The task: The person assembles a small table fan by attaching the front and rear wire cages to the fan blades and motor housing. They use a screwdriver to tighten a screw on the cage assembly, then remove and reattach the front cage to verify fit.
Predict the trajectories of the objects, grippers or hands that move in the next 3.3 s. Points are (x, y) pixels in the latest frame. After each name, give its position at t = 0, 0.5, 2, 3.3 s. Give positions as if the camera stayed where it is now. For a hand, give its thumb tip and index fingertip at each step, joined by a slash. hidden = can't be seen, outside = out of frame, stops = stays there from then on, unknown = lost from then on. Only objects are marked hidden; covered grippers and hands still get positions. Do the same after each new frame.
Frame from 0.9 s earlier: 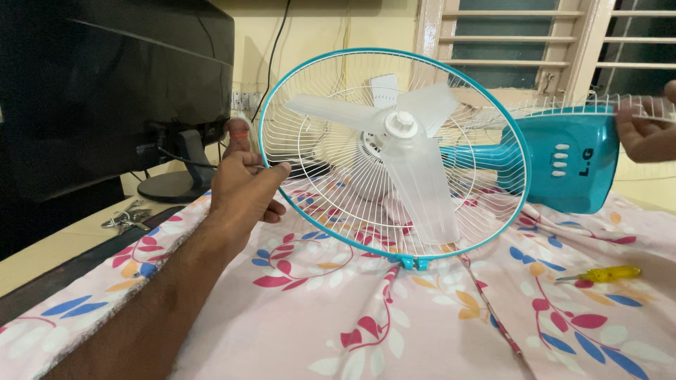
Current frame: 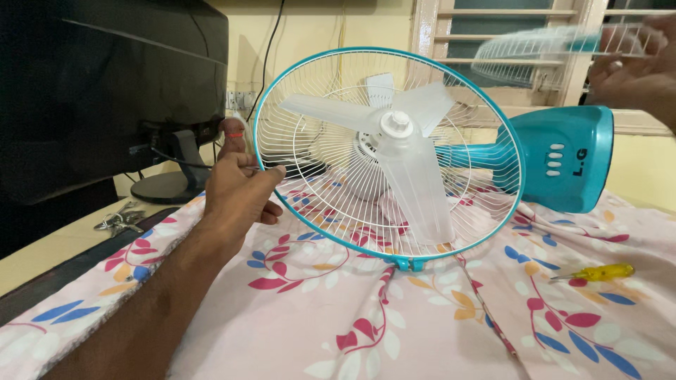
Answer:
white wire front fan cage with teal badge: (570, 50) (547, 19) (401, 144) (394, 142)
left hand: (281, 169)/(266, 167) (274, 161)/(259, 164) (287, 118)/(263, 143) (281, 114)/(260, 122)
right hand: (644, 25)/(610, 39) (645, 24)/(589, 32) (518, 117)/(512, 139) (511, 118)/(516, 145)

